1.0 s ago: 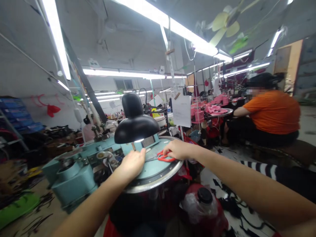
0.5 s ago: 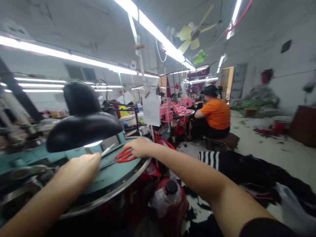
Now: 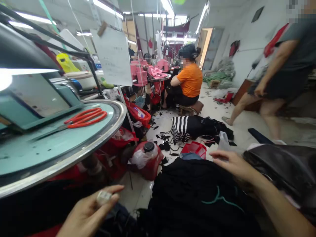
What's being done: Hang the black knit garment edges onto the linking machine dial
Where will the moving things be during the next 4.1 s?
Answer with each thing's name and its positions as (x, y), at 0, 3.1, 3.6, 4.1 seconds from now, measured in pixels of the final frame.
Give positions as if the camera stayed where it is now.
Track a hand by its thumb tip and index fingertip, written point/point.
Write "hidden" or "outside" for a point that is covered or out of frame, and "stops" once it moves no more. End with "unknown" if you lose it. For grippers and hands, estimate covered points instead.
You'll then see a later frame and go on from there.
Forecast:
white pronged hand tool: (104, 197) hidden hidden (124, 164)
black-lidded cup in plastic bag: (225, 145) (151, 167) (154, 153) (156, 143)
right hand: (210, 159)/(205, 154) (187, 182)/(177, 165) unknown

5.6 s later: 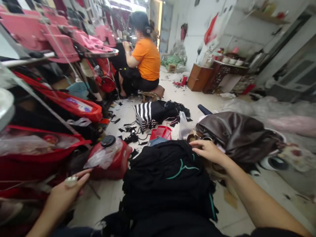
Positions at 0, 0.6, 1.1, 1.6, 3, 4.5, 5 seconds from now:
white pronged hand tool: (71, 181) (137, 189) hidden hidden hidden hidden hidden
black knit fabric panel: (168, 178) (183, 155) (132, 201) (132, 201) hidden hidden hidden
left hand: (89, 173)/(91, 171) (147, 191)/(147, 175) unknown
right hand: (192, 148)/(187, 145) (216, 119)/(211, 118) unknown

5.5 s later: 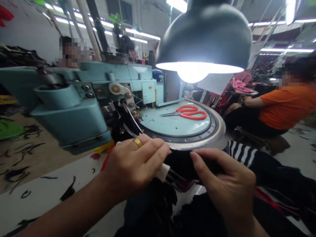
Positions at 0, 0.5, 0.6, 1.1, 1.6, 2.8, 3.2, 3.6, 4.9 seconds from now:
white pronged hand tool: (164, 172) (170, 147) (173, 143) (135, 166) (97, 189) hidden hidden hidden (198, 128)
black knit garment: (181, 166) (176, 167) (178, 166) (156, 161) (174, 168) (198, 167) (201, 164) (187, 167) (209, 167)
left hand: (166, 154)/(170, 147) (168, 140)/(167, 146) (169, 138)/(166, 146) unknown
right hand: (198, 156)/(197, 155) (196, 157)/(194, 154) (202, 154)/(203, 153) (182, 152)/(184, 152) (219, 168)/(216, 168) (213, 149)/(213, 150) (212, 147)/(214, 148) (218, 152)/(216, 152) (220, 148)/(222, 146)

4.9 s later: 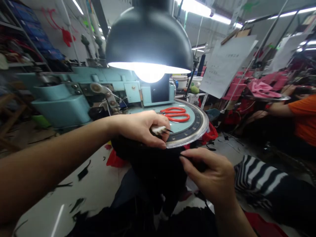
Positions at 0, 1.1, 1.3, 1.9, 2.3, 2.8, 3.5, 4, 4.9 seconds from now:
white pronged hand tool: (159, 130) (163, 130) (163, 130) (164, 130) (171, 130) (175, 129) (179, 128) (179, 126) (186, 125)
black knit garment: (158, 172) (159, 171) (163, 169) (169, 170) (171, 168) (178, 168) (179, 164) (180, 163) (184, 162)
left hand: (165, 147)/(162, 143) (168, 143)/(167, 142) (168, 142)/(168, 142) (167, 142)/(166, 142) (175, 141)/(172, 141) (180, 144)/(176, 140) (184, 138)/(181, 137) (184, 140)/(181, 138) (192, 136)/(187, 134)
right hand: (182, 156)/(182, 154) (183, 159)/(184, 161) (195, 158)/(190, 160) (192, 149)/(191, 147) (195, 146)/(194, 144) (195, 149)/(195, 147) (199, 141)/(201, 140) (202, 144)/(206, 144) (203, 139)/(204, 137)

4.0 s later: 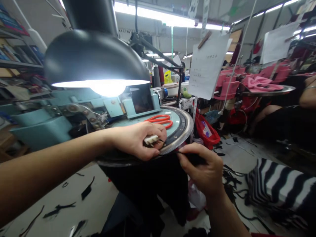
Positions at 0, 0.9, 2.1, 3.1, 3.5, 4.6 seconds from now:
white pronged hand tool: (152, 140) (160, 138) (160, 138) (161, 136) (168, 134) (171, 130)
black knit garment: (151, 186) (156, 183) (162, 179) (164, 177) (165, 176) (176, 165)
left hand: (158, 155)/(153, 153) (168, 149)/(161, 148) (168, 151)/(161, 148) (170, 147)/(164, 147) (177, 142)/(170, 142) (180, 139)/(174, 140)
right hand: (182, 157)/(183, 158) (183, 151)/(183, 149) (186, 150)/(186, 150) (186, 147)/(185, 145) (190, 142)/(188, 140) (189, 138)/(190, 136)

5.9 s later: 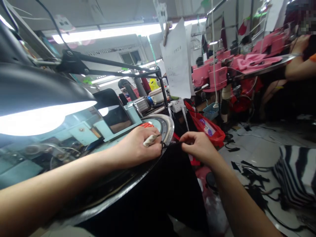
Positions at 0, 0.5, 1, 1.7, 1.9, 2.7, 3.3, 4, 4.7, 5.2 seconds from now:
white pronged hand tool: (150, 140) (151, 140) (151, 139) (151, 140) (151, 139) (156, 133) (158, 128) (162, 122) (113, 199) outside
black knit garment: (163, 194) (161, 192) (163, 189) (163, 182) (159, 190) (165, 177) (165, 174) (166, 169) (165, 187) (165, 187)
left hand: (162, 149)/(152, 151) (162, 148)/(153, 151) (163, 146)/(153, 150) (161, 149)/(154, 152) (162, 150)/(154, 152) (168, 141)/(159, 144) (169, 135)/(161, 138) (170, 129)/(160, 136) outside outside
right hand: (179, 148)/(179, 147) (173, 146)/(171, 145) (172, 140)/(173, 141) (175, 150)/(172, 149) (172, 148)/(171, 146) (176, 135)/(174, 135) (175, 129)/(175, 130) (176, 126)/(176, 128) (142, 126)/(146, 123) (62, 199)/(74, 191)

